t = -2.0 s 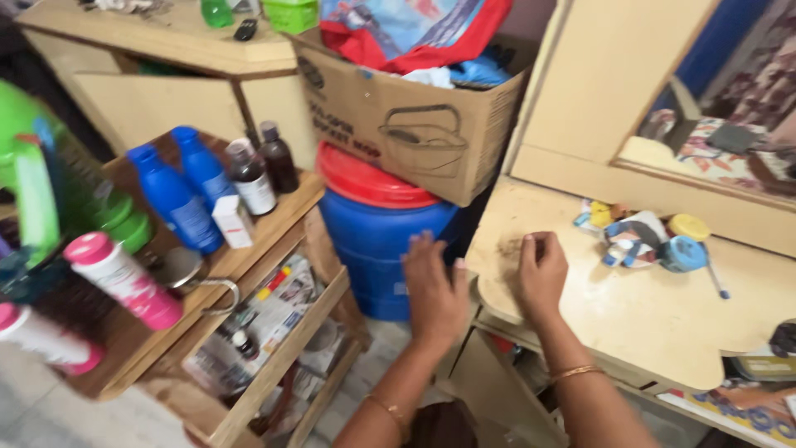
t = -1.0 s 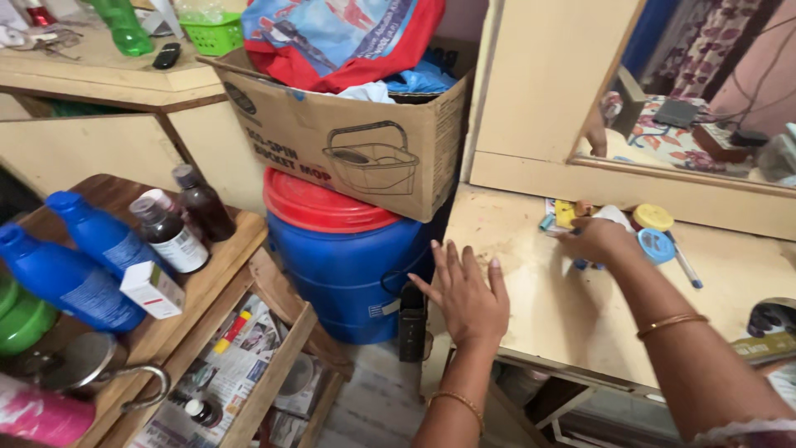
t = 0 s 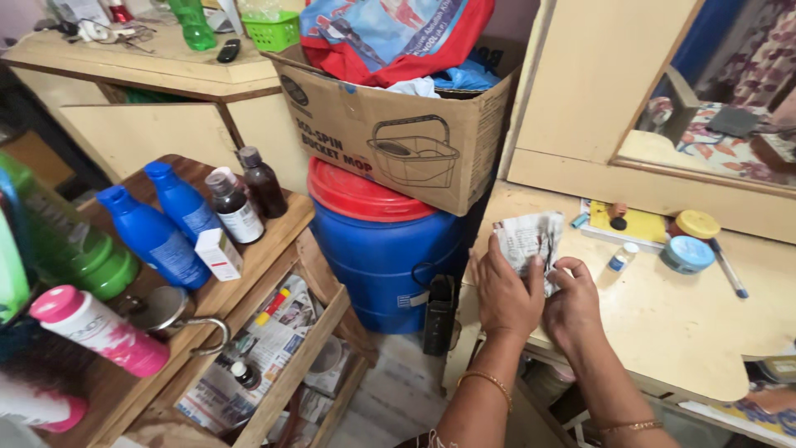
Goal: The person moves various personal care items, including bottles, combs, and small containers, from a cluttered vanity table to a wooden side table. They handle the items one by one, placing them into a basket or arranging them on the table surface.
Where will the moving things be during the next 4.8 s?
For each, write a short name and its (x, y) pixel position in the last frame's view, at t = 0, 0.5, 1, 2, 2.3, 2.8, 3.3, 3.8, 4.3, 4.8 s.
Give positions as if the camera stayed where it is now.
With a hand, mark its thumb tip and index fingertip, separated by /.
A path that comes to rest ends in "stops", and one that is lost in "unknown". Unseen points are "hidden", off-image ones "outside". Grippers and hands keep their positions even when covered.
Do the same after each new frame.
crumpled newspaper packet: (530, 241) (530, 243) (467, 258) (284, 335) stops
small blue pen cap: (580, 220) (580, 220) (580, 220) (580, 220) (580, 220) (580, 220) (592, 218) (563, 256) (547, 282) (545, 285)
left hand: (540, 259)/(494, 234) (525, 259)/(493, 232) (476, 262)/(433, 252) (295, 325)/(282, 309) (371, 293)/(367, 275) (535, 264)/(505, 248) (535, 267)/(514, 253) (531, 276)/(519, 261) (539, 282)/(539, 262) (535, 270)/(525, 275)
right hand: (553, 271)/(563, 263) (541, 271)/(553, 262) (531, 271)/(531, 256) (527, 268)/(521, 260) (532, 269)/(527, 261) (574, 270)/(573, 265) (558, 233)/(576, 208) (567, 265)/(567, 259) (550, 283)/(562, 272) (549, 285)/(542, 276)

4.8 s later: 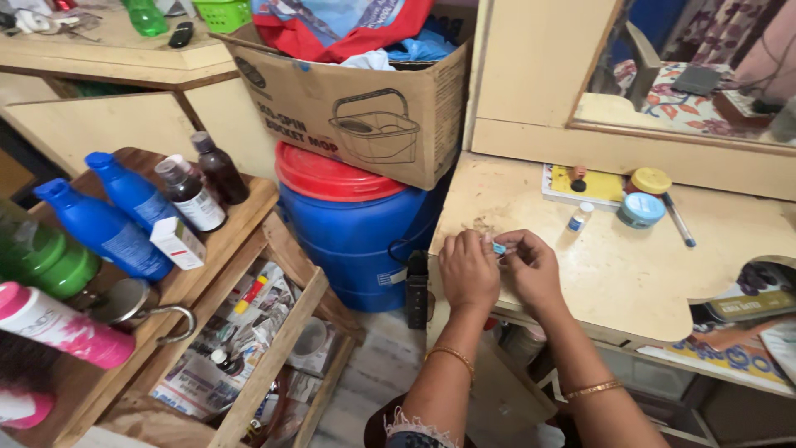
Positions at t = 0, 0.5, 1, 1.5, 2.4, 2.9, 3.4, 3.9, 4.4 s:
small blue pen cap: (499, 249) (492, 242) (490, 245) (480, 243) (471, 246) (469, 236) (391, 251) (336, 278) (324, 287)
blue and clear pen: (679, 220) (674, 210) (737, 223) (530, 235) (501, 250) (503, 242) (429, 272) (357, 301) (337, 324)
left hand: (489, 236)/(481, 242) (489, 238)/(481, 239) (482, 243)/(480, 239) (470, 239)/(470, 239) (463, 248)/(460, 241) (458, 233)/(459, 234) (375, 245)/(388, 242) (322, 262)/(341, 266) (312, 274)/(329, 277)
right hand: (505, 250)/(498, 242) (672, 229)/(678, 220) (699, 243)/(715, 226) (561, 262)/(553, 243) (540, 263)/(517, 251) (534, 255)/(529, 230) (508, 268)/(505, 250) (377, 326)/(386, 339) (353, 350)/(356, 362)

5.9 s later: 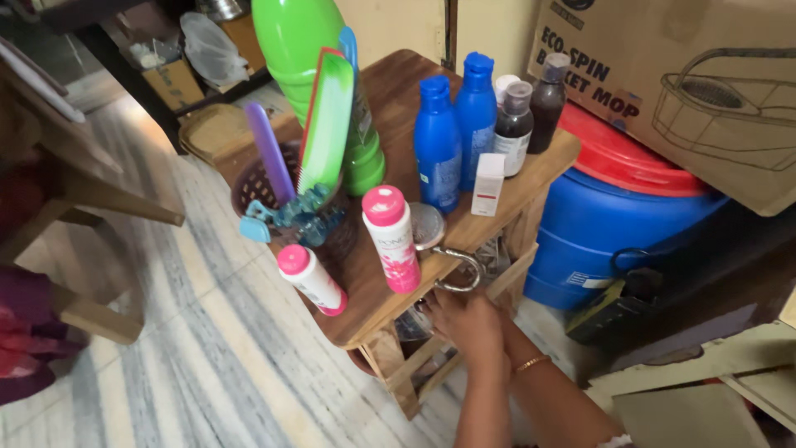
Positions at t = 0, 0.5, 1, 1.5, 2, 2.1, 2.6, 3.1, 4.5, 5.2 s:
tiny white bottle with blue label: outside outside outside outside (707, 381) (676, 371) (630, 343) (632, 340) hidden hidden
left hand: (474, 284)/(431, 274) (530, 294)/(504, 277) outside outside/(781, 374) (739, 439)/(758, 359) (714, 419)/(718, 348) (664, 379)/(643, 322) (665, 373)/(643, 317) (525, 290)/(467, 281) (538, 281)/(529, 263)
right hand: (440, 289)/(425, 281) (616, 314)/(602, 309) outside outside (727, 392)/(754, 345) (694, 388)/(719, 334) (640, 361)/(677, 321) (648, 362)/(676, 316) (514, 284)/(490, 277) (427, 328)/(421, 312)

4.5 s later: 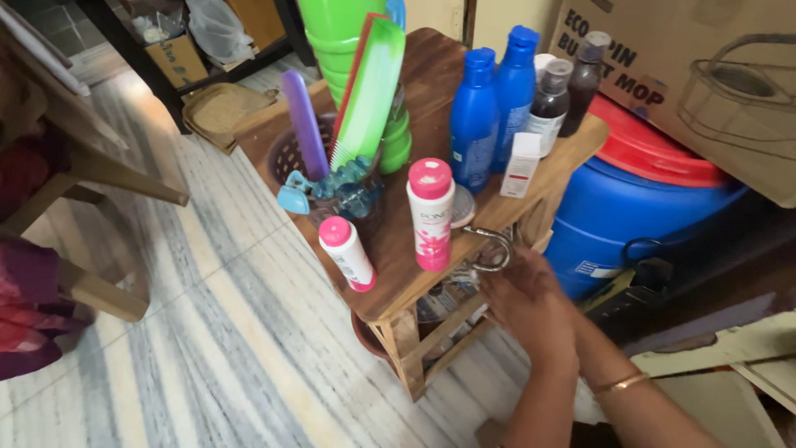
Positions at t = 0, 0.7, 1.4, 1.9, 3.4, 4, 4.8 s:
round light blue jar: outside outside outside outside (631, 337) (564, 308) (526, 287)
left hand: (535, 270)/(477, 259) (550, 259)/(541, 241) (625, 301)/(615, 281) outside (599, 309)/(609, 305) (530, 281)/(545, 278) (526, 287)/(499, 283)
right hand: (520, 267)/(497, 260) (433, 307)/(427, 293) outside outside (624, 373)/(644, 299) (552, 333)/(552, 280) (529, 283)/(534, 262)

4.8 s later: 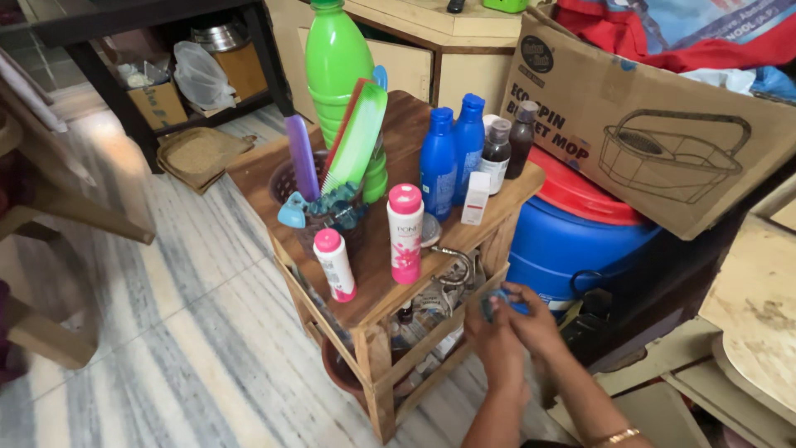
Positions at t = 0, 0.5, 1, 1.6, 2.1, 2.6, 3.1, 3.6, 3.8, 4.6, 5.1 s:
round light blue jar: (495, 305) hidden hidden hidden (448, 275) stops
left hand: (496, 303)/(471, 301) (476, 304)/(453, 305) (482, 311)/(452, 306) (517, 301)/(491, 293) outside outside outside outside outside outside outside
right hand: (498, 301)/(502, 283) (457, 290)/(464, 276) (465, 297)/(463, 279) (619, 307)/(624, 301) outside outside outside outside outside outside outside

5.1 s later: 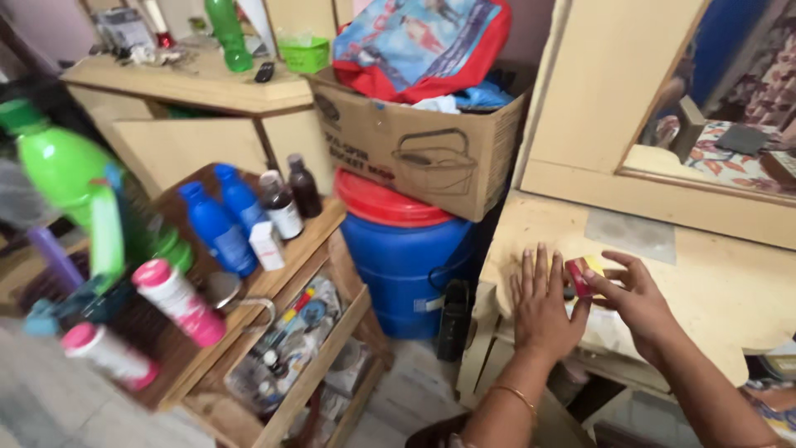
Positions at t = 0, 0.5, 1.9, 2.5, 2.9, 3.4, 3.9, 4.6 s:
red jar with yellow lid: (585, 275) (424, 304) (184, 344) (183, 353) stops
small orange-brown trinket: (636, 224) (636, 224) (636, 224) (636, 224) (636, 224) (582, 281) (446, 310) (120, 315)
left hand: (588, 298)/(553, 253) (390, 333)/(377, 329) (323, 337)/(341, 321) (354, 332)/(369, 323) (436, 335)/(438, 324) (492, 364)/(482, 347) (435, 317)/(423, 301) (105, 339)/(84, 327)
right hand: (595, 274)/(606, 258) (421, 318)/(428, 283) (200, 366)/(215, 340) (340, 329)/(356, 313) (533, 309)/(551, 290) (573, 276)/(583, 269) (443, 317)/(443, 296) (248, 348)/(246, 320)

